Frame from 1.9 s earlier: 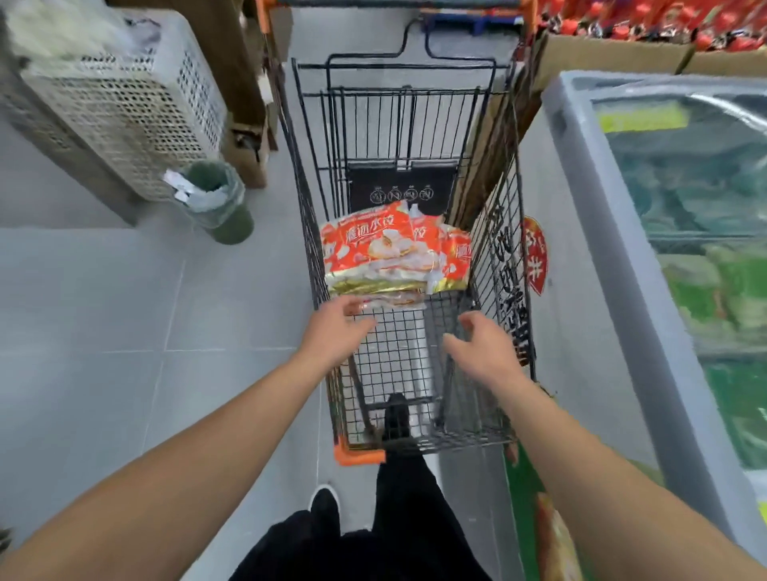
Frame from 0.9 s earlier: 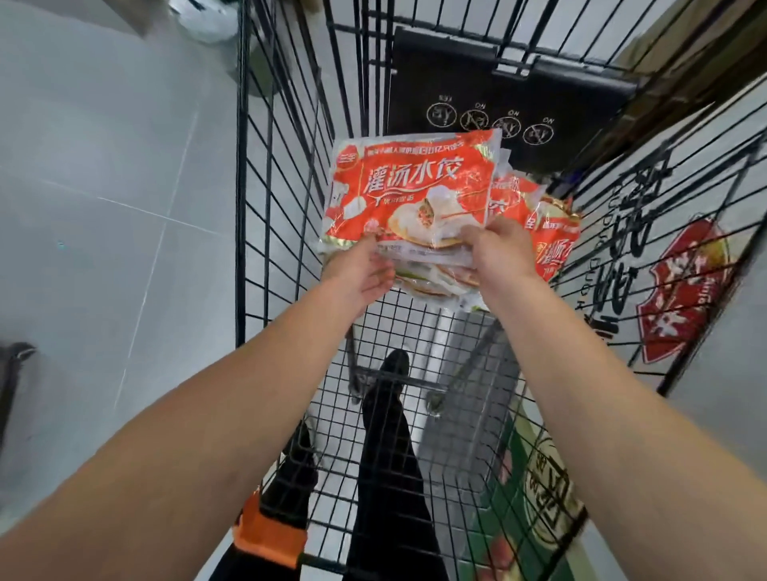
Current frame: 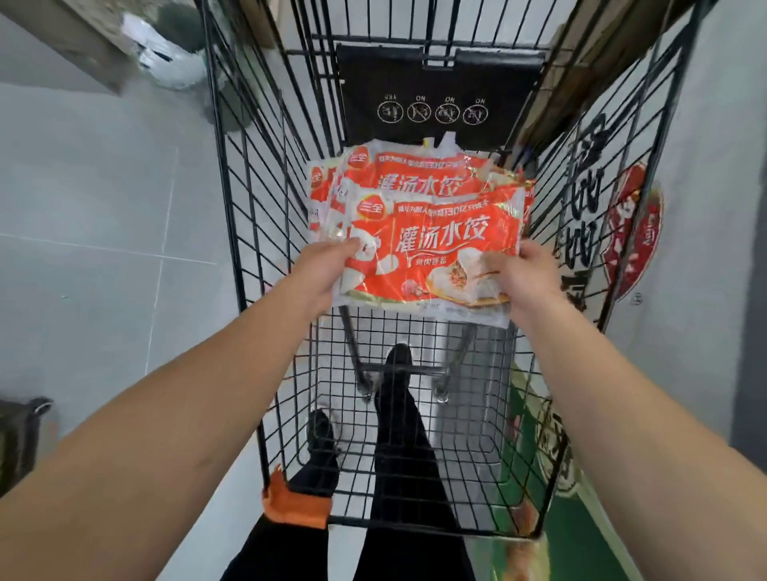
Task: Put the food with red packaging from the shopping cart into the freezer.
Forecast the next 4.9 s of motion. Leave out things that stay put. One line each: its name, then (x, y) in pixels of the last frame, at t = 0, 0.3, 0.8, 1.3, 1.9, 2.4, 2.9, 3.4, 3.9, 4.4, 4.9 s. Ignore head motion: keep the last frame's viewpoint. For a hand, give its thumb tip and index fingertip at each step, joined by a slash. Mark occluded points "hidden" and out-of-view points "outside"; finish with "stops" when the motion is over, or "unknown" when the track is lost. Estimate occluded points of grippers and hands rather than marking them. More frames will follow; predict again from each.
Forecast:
red dumpling bag with white edges: (431, 252) (432, 341) outside outside outside outside outside outside stops
left hand: (363, 250)/(366, 248) (336, 317)/(346, 323) outside outside outside outside outside outside outside outside outside
right hand: (478, 262)/(483, 249) (499, 364)/(509, 353) outside outside outside outside outside outside outside outside outside

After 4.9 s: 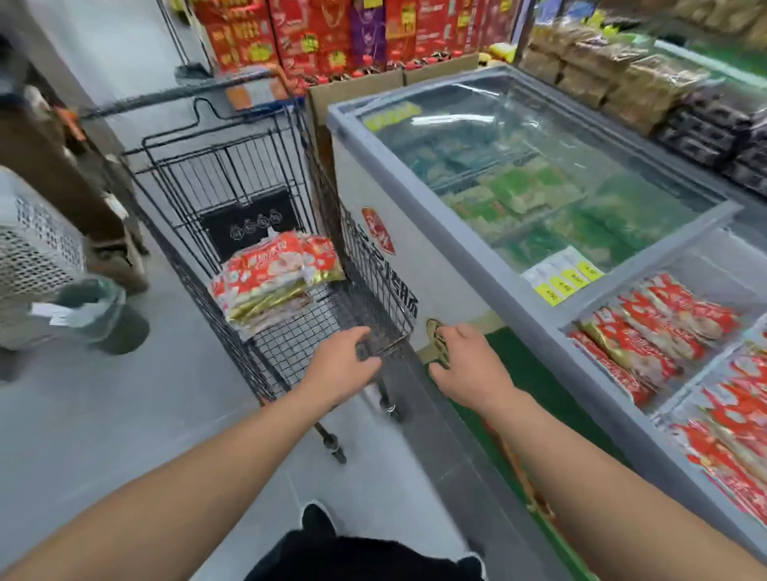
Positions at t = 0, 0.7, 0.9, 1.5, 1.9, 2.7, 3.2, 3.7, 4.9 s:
red dumpling bag with white edges: (266, 266) (266, 266) (266, 266) (268, 267) (274, 278) (296, 272) (409, 272) (642, 378) (651, 348)
left hand: (377, 356)/(370, 325) (230, 308)/(223, 292) (229, 284)/(221, 275) (229, 263)/(223, 268) (227, 280)/(230, 285) (225, 282)/(226, 284) (323, 257)/(327, 265) (551, 324)/(559, 339) (631, 333)/(629, 328)
right hand: (435, 362)/(440, 334) (291, 300)/(299, 278) (289, 276)/(294, 260) (291, 250)/(297, 245) (300, 250)/(298, 252) (344, 253)/(340, 256) (482, 276)/(467, 282) outside/(757, 439) (665, 373)/(675, 365)

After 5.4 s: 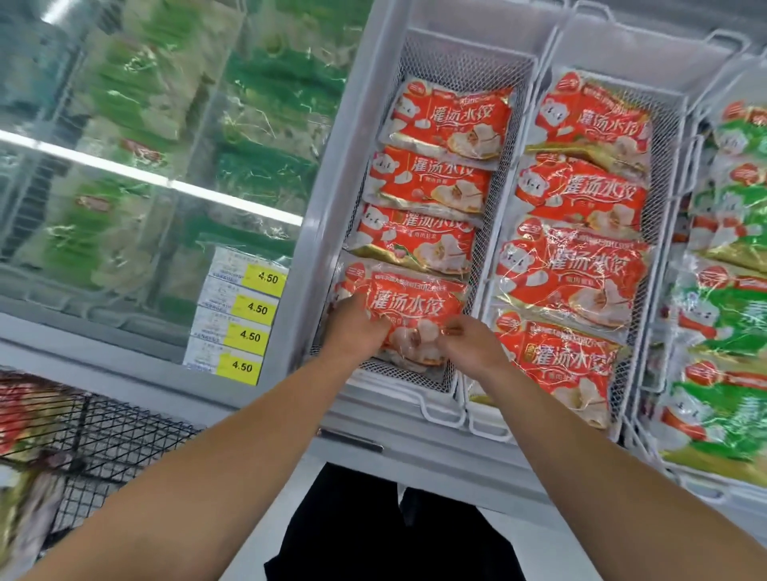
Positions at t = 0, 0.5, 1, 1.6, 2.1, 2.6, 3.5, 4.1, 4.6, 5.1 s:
left hand: (387, 319)/(387, 304) (404, 405)/(385, 367) outside outside outside outside outside outside outside outside
right hand: (432, 342)/(437, 325) (453, 421)/(453, 390) outside/(322, 549) outside outside outside outside outside outside outside

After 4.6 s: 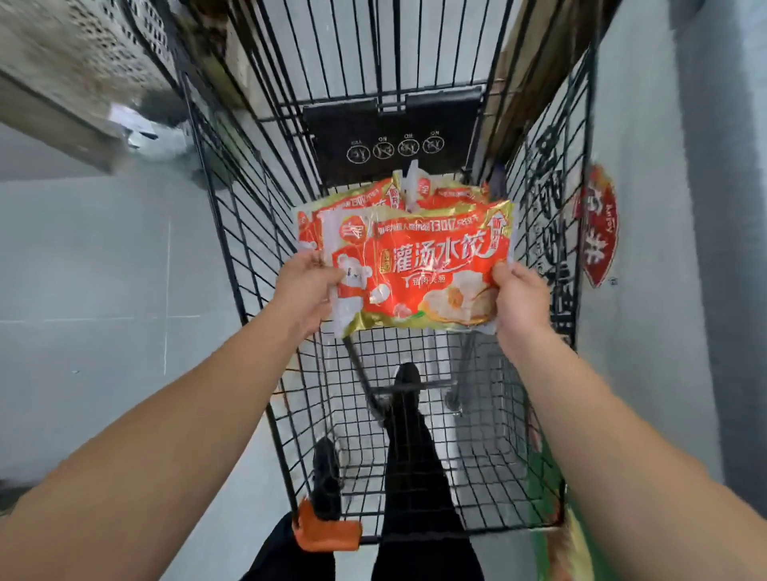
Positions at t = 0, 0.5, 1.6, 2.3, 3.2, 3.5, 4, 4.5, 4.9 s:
red dumpling bag with gold edges: (419, 266) (488, 412) outside outside outside outside outside stops
left hand: (345, 281)/(342, 265) (335, 380)/(333, 385) unknown
right hand: (493, 271)/(486, 278) (641, 557)/(602, 552) unknown

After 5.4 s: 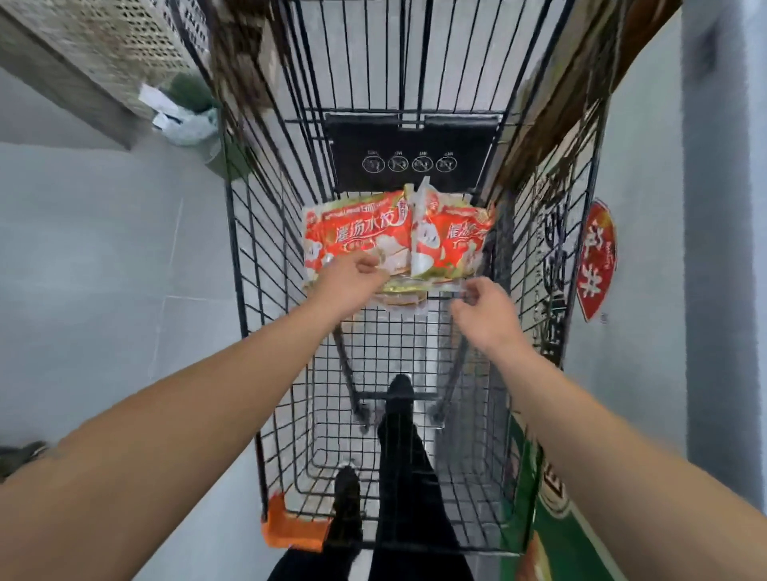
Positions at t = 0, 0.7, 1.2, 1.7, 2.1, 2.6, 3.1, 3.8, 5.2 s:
red dumpling bag with gold edges: (449, 237) (436, 236) (392, 266) (400, 318) (426, 434) outside outside outside outside
left hand: (389, 274)/(380, 262) (403, 232)/(410, 231) (340, 259)/(338, 255) (320, 308)/(324, 311) (312, 440)/(321, 430) outside outside outside outside
right hand: (450, 301)/(462, 284) (462, 283)/(469, 280) (448, 264)/(442, 266) (478, 333)/(473, 333) (533, 562)/(529, 558) outside outside outside outside

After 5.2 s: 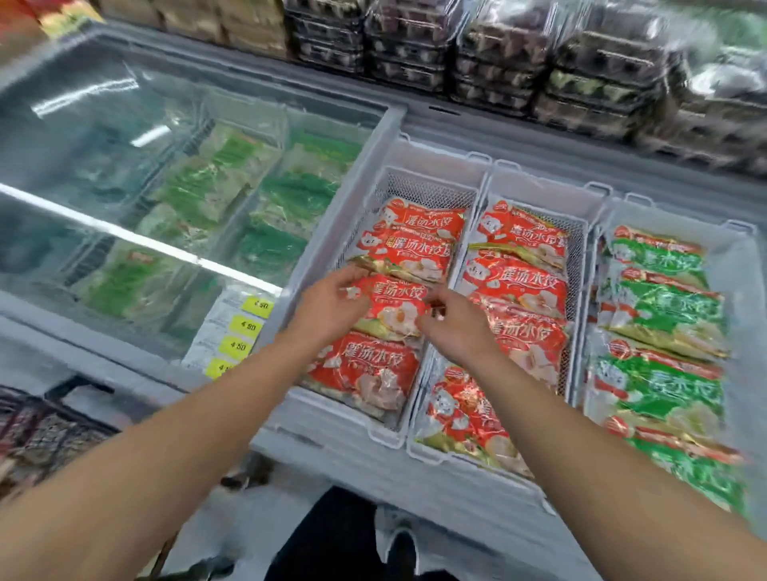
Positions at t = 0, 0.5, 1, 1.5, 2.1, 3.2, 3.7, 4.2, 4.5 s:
red dumpling bag with gold edges: outside outside outside outside outside outside outside outside (35, 530)
left hand: (375, 296)/(366, 274) (204, 555)/(189, 501) outside outside outside outside outside outside outside
right hand: (419, 315)/(423, 302) (291, 532)/(303, 465) outside outside outside outside outside outside (75, 569)/outside

